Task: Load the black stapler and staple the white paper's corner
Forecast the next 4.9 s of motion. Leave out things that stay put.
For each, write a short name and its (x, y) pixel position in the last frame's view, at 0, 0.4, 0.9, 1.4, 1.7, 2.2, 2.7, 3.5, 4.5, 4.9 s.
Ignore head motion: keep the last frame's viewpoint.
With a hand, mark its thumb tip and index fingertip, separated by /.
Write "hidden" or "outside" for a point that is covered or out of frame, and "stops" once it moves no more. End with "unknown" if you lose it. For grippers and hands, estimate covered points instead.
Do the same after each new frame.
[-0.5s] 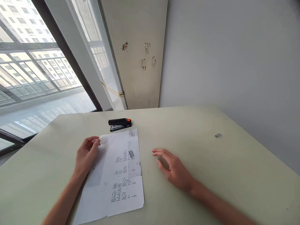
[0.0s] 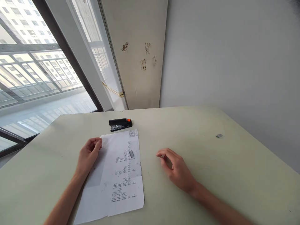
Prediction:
black stapler with orange button: (120, 124) (120, 124) (120, 124) (120, 124) (120, 124) (120, 124) (121, 123) (169, 152) (173, 152) (172, 152)
left hand: (102, 140)/(102, 142) (106, 142)/(105, 143) (106, 143)/(106, 144) (106, 143)/(106, 144) (106, 143)/(106, 145) (111, 130)/(106, 122) (123, 124)/(120, 121) (169, 156)/(167, 149) (163, 159)/(162, 151) (162, 160)/(163, 152)
right hand: (162, 159)/(156, 159) (162, 158)/(156, 160) (162, 158)/(156, 161) (161, 158)/(156, 161) (161, 158)/(156, 161) (161, 158)/(157, 162) (162, 156)/(157, 160) (181, 140)/(175, 143) (183, 140)/(176, 140) (184, 141)/(176, 141)

